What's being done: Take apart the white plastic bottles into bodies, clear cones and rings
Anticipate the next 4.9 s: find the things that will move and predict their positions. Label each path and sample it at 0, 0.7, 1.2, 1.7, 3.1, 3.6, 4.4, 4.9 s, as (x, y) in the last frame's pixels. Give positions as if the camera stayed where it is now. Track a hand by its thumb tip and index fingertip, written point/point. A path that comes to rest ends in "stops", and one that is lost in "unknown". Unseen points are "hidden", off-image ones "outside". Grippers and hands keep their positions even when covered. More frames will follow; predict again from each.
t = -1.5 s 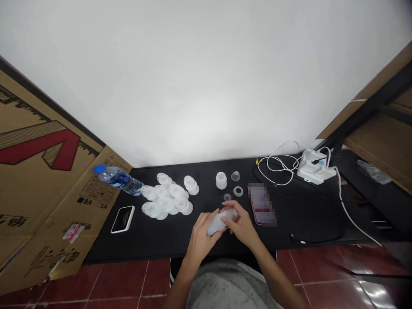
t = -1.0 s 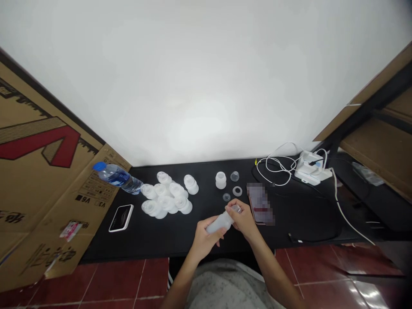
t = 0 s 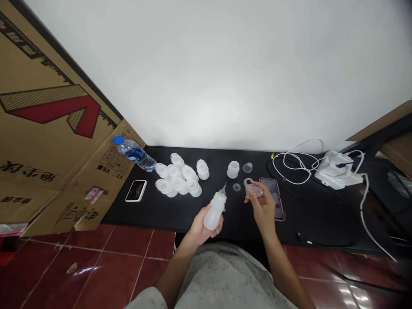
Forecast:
white plastic bottle body: (214, 214) (217, 208) (219, 215) (220, 221) (214, 207) (219, 208) (219, 207) (218, 204)
clear plastic cap: (254, 191) (250, 200) (251, 199) (251, 199) (250, 198) (259, 183) (256, 170) (255, 163)
translucent plastic ring: (220, 197) (227, 199) (232, 208) (233, 215) (236, 209) stops
clear cone nozzle: (224, 188) (233, 192) hidden hidden (236, 208) stops
left hand: (210, 202)/(223, 211) (221, 211)/(220, 202) (222, 218)/(221, 204) (227, 227)/(225, 212) (221, 212)/(216, 201) (223, 211)/(220, 200) (222, 210)/(221, 201) (222, 207)/(217, 198)
right hand: (249, 190)/(251, 184) (248, 199)/(248, 189) (232, 207)/(233, 205) (232, 209)/(234, 214) (239, 206)/(240, 197) (258, 183)/(260, 178) (232, 172)/(232, 159) (248, 176)/(248, 172)

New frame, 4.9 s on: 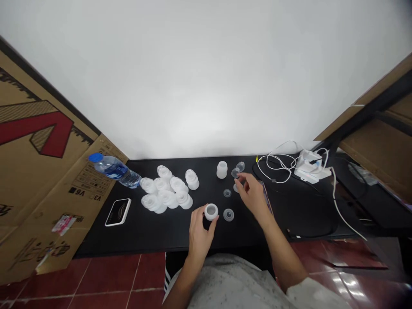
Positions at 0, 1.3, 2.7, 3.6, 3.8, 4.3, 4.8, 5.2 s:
white plastic bottle body: (210, 212) (216, 180) stops
white plastic bottle body: (185, 200) (185, 200) (185, 200) (185, 200) (185, 200) (184, 201) (205, 212) (209, 224)
clear plastic cap: hidden hidden hidden hidden hidden hidden (202, 209) (229, 211)
translucent plastic ring: (229, 215) (217, 211) (223, 211) (240, 203) stops
clear cone nozzle: (229, 214) (215, 215) (217, 217) (227, 205) stops
left hand: (214, 215)/(209, 206) (217, 216)/(218, 207) (223, 219)/(218, 217) (228, 205)/(230, 202) (227, 211)/(230, 202) (189, 204)/(176, 202) (210, 215)/(203, 208) (215, 227)/(212, 213)
right hand: (236, 180)/(236, 176) (222, 218)/(219, 219) (225, 215)/(225, 213) (236, 209)/(236, 211) (236, 207)/(236, 210) (227, 207)/(228, 201) (227, 206)/(225, 203) (238, 213)/(231, 205)

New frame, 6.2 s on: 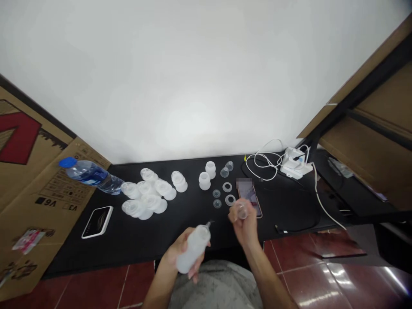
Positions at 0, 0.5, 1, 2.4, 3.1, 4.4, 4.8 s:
white plastic bottle body: (192, 251) (195, 230) (193, 228) (201, 237) (184, 238) (199, 196) (199, 196)
clear plastic cap: (242, 211) (228, 163) (218, 165) stops
translucent plastic ring: (203, 233) (199, 216) (198, 214) (217, 230) (228, 217) (209, 212) (211, 215)
clear cone nozzle: (209, 225) (201, 206) (200, 205) hidden (233, 220) (210, 217) (212, 219)
left hand: (189, 246)/(210, 246) (199, 229)/(196, 210) (196, 228)/(195, 212) (209, 246)/(205, 226) (182, 231)/(186, 228) (206, 219)/(209, 217) (209, 222)/(212, 222)
right hand: (248, 201)/(239, 211) (228, 164)/(231, 159) (219, 162)/(222, 158) (212, 237)/(211, 223) (223, 224)/(221, 211) (214, 218)/(212, 218) (216, 220)/(213, 221)

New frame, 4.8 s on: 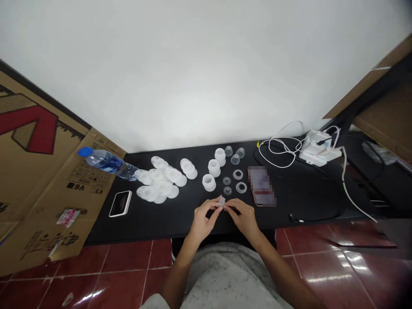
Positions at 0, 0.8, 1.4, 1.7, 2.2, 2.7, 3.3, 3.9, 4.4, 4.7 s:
translucent plastic ring: (221, 201) (218, 197) (221, 202) (222, 202) (222, 201) (219, 200) (221, 201) (227, 200) (244, 206) (244, 200)
clear cone nozzle: (223, 205) (222, 200) (223, 206) (224, 206) (223, 205) (220, 205) (221, 207) (220, 202) (216, 207) (227, 196)
left hand: (220, 208)/(222, 207) (216, 204)/(217, 204) (220, 208)/(222, 208) (221, 208)/(222, 208) (221, 208)/(220, 207) (218, 206)/(217, 206) (222, 209)/(217, 210) (218, 205)/(220, 203) (215, 209)/(216, 206) (225, 200)/(230, 194)
right hand: (226, 206)/(223, 207) (225, 203)/(226, 199) (226, 207)/(222, 209) (226, 205)/(227, 209) (225, 205)/(225, 201) (224, 208)/(220, 205) (225, 206)/(223, 206) (228, 205)/(229, 195) (242, 209)/(241, 206) (242, 207)/(238, 208)

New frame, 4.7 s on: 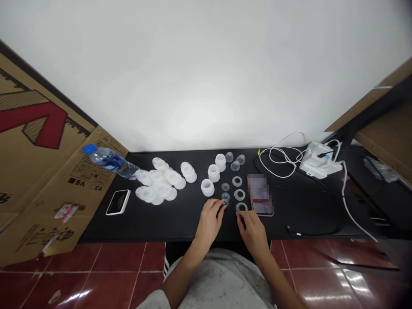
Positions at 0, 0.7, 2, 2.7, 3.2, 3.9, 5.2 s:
white plastic bottle body: (189, 173) (189, 173) (196, 202) (205, 213) (205, 217) (198, 213) (208, 223)
clear plastic cap: hidden hidden (191, 201) (223, 203) (228, 217) (253, 196) (244, 166)
translucent ring with cone nozzle: hidden hidden hidden (217, 206) (219, 216) (216, 210) (226, 221)
left hand: (223, 206)/(227, 201) (216, 213)/(220, 203) (197, 206)/(182, 195) (209, 218)/(206, 206) (208, 217)/(205, 211) (195, 209)/(195, 206) (210, 221)/(207, 217)
right hand: (240, 215)/(235, 216) (237, 216)/(233, 215) (237, 217)/(233, 217) (231, 212)/(232, 198) (220, 221)/(223, 213) (246, 197)/(248, 188) (218, 222)/(220, 221)

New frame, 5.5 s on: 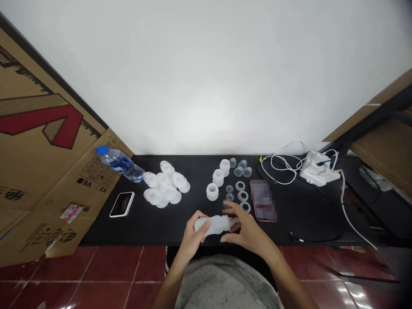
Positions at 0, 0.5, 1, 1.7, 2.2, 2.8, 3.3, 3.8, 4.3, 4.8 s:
white plastic bottle body: (209, 226) (209, 239) (214, 210) (209, 186) stops
translucent ring with cone nozzle: (228, 223) (230, 231) (236, 221) (232, 222) (221, 214) (221, 210) (218, 211) (218, 213) (218, 215) (219, 217)
left hand: (210, 220)/(207, 224) (212, 240)/(210, 235) (218, 216)/(209, 205) (212, 190)/(204, 183) (221, 220)/(223, 216) (218, 216)/(223, 210) (218, 215)/(220, 211) (220, 219)/(219, 209) (220, 221)/(218, 211) (221, 224)/(220, 212)
right hand: (221, 237)/(221, 209) (230, 239)/(222, 226) (232, 227)/(232, 213) (228, 230)/(231, 212) (224, 224)/(223, 212) (225, 217)/(221, 217) (224, 217)/(221, 217) (224, 217)/(223, 211) (224, 220)/(219, 218) (224, 219)/(220, 220)

